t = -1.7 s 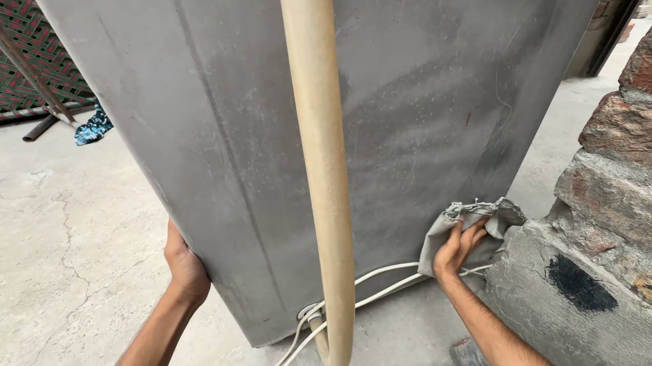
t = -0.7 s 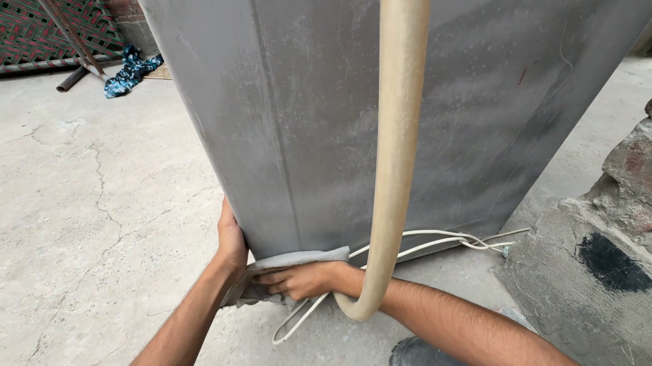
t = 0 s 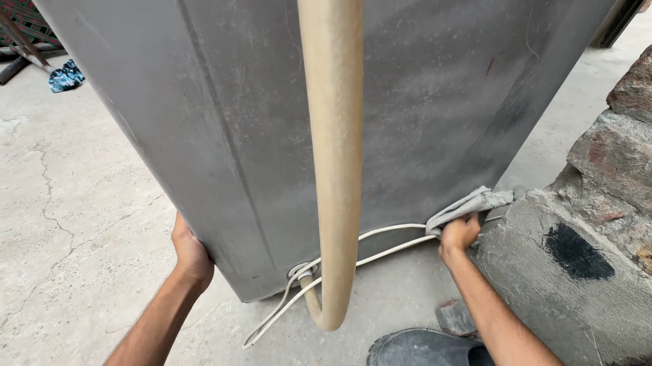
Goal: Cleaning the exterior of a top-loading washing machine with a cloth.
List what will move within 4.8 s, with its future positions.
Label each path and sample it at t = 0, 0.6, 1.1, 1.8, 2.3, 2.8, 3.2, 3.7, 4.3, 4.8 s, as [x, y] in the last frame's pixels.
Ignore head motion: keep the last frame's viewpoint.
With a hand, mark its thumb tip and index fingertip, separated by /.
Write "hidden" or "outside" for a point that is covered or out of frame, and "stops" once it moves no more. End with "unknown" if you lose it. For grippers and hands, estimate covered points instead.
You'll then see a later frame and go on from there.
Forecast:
folded grey cloth: [467, 209] [458, 228] [461, 248] [290, 283] [308, 288] [424, 248] [467, 225] [472, 222] outside outside
left hand: [188, 203]/[207, 193] [202, 212]/[220, 207] [208, 208]/[228, 203] [207, 191]/[234, 185] [222, 221]/[245, 225] [165, 160]/[206, 156] [310, 135]/[285, 78] [331, 129]/[294, 52] unknown
right hand: [464, 208]/[465, 202] [472, 228]/[479, 229] [446, 250]/[446, 245] [319, 262]/[298, 264] [341, 259]/[318, 264] [453, 236]/[429, 220] [480, 213]/[456, 211] [492, 201]/[469, 198] outside outside

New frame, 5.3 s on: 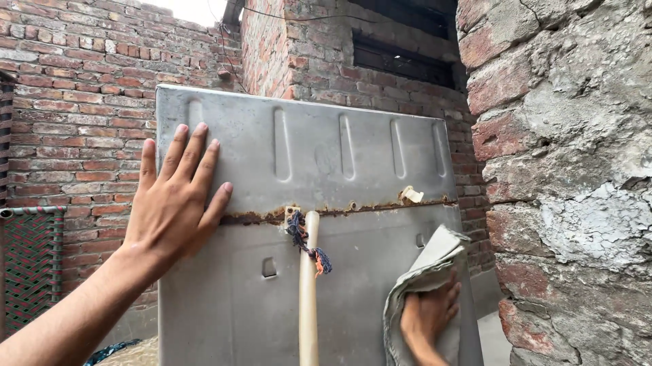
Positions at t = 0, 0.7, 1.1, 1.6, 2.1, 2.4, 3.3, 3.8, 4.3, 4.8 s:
folded grey cloth: [426, 290] [277, 306] [428, 261] [449, 299] [368, 223] [358, 180] [249, 153] [320, 147] [422, 137] [430, 138]
left hand: [227, 189]/[213, 140] [247, 155]/[229, 107] [255, 157]/[240, 104] [258, 157]/[244, 108] [257, 158]/[243, 109] [259, 154]/[241, 107] [190, 72]/[171, 63] [235, 110]/[206, 107] [220, 89]/[205, 88] [216, 78]/[208, 94]
right hand: [410, 281]/[446, 265] [267, 332]/[254, 308] [399, 261]/[427, 212] [461, 287]/[457, 295] [344, 215]/[357, 188] [335, 186]/[361, 140] [213, 186]/[207, 120] [299, 142]/[312, 104] [412, 112]/[417, 122] [418, 112]/[420, 119]

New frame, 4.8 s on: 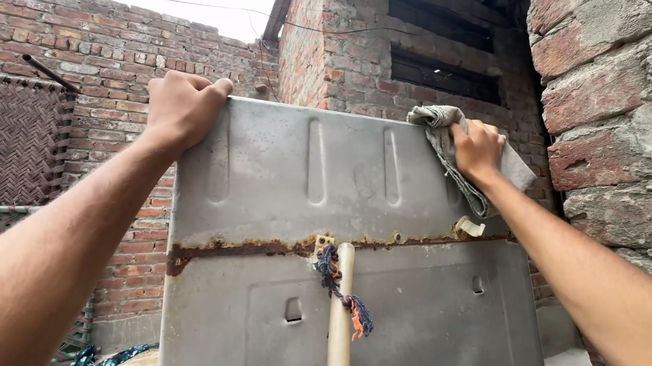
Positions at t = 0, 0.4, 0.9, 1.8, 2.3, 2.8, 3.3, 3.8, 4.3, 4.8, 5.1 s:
folded grey cloth: [469, 155] [366, 148] [295, 144] [297, 98] [285, 143] [291, 124] [251, 124] [170, 202] [181, 219] [165, 260] [216, 237]
left hand: [227, 81]/[220, 99] [213, 55]/[215, 105] [217, 67]/[201, 59] [234, 69]/[224, 95] [237, 153]/[230, 175] [243, 101]/[258, 129] [238, 106]/[251, 114] [175, 178]/[182, 191] [144, 230]/[164, 221] [171, 244]/[183, 244] [198, 244]/[206, 247]
right hand: [455, 124]/[457, 132] [333, 123]/[350, 110] [221, 133]/[258, 84] [260, 78]/[273, 87] [246, 128]/[269, 141] [260, 112]/[275, 139] [274, 90]/[294, 122] [217, 175]/[224, 185] [212, 223]/[210, 216] [214, 248]/[217, 245] [227, 225]/[233, 231]

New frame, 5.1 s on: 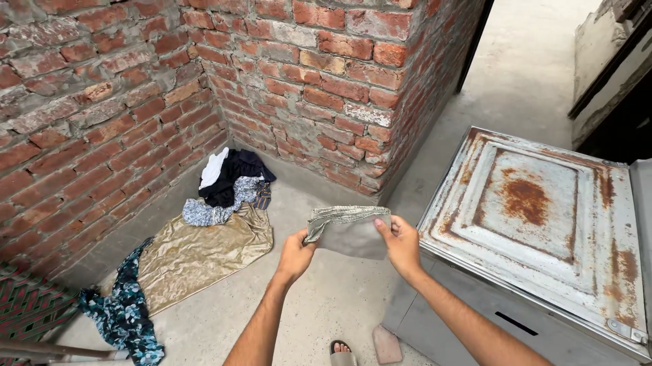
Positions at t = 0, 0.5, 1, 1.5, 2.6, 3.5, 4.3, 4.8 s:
folded grey cloth: [348, 231] [351, 204] [340, 187] [360, 193] [393, 202] [432, 220] [432, 218] [432, 191]
left hand: [316, 240]/[320, 235] [327, 186]/[330, 188] [339, 164]/[343, 160] [355, 174]/[362, 172] [399, 182]/[405, 181] [439, 217]/[447, 204] [449, 152]/[458, 149] [432, 140]/[449, 152]
right hand: [376, 224]/[377, 221] [371, 208]/[376, 209] [362, 194]/[367, 195] [361, 211]/[368, 212] [398, 219]/[401, 226] [425, 213]/[431, 215] [429, 208]/[436, 194] [425, 175]/[431, 162]

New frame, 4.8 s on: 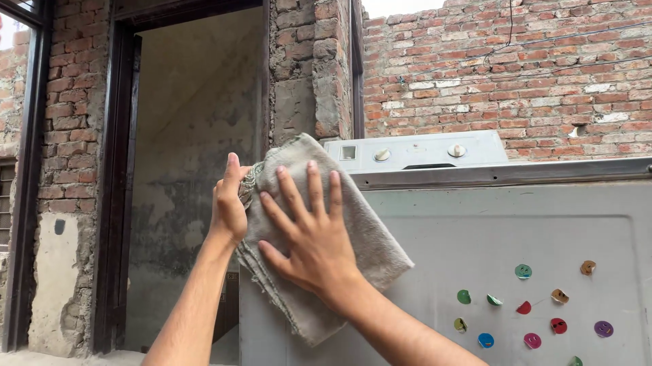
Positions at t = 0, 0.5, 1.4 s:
folded grey cloth: [316, 239] [343, 243] [555, 215]
left hand: [230, 158]/[268, 171] [250, 182]/[253, 183] [263, 187]/[261, 185]
right hand: [262, 245]/[267, 191] [302, 254]/[304, 202] [517, 192]/[565, 158]

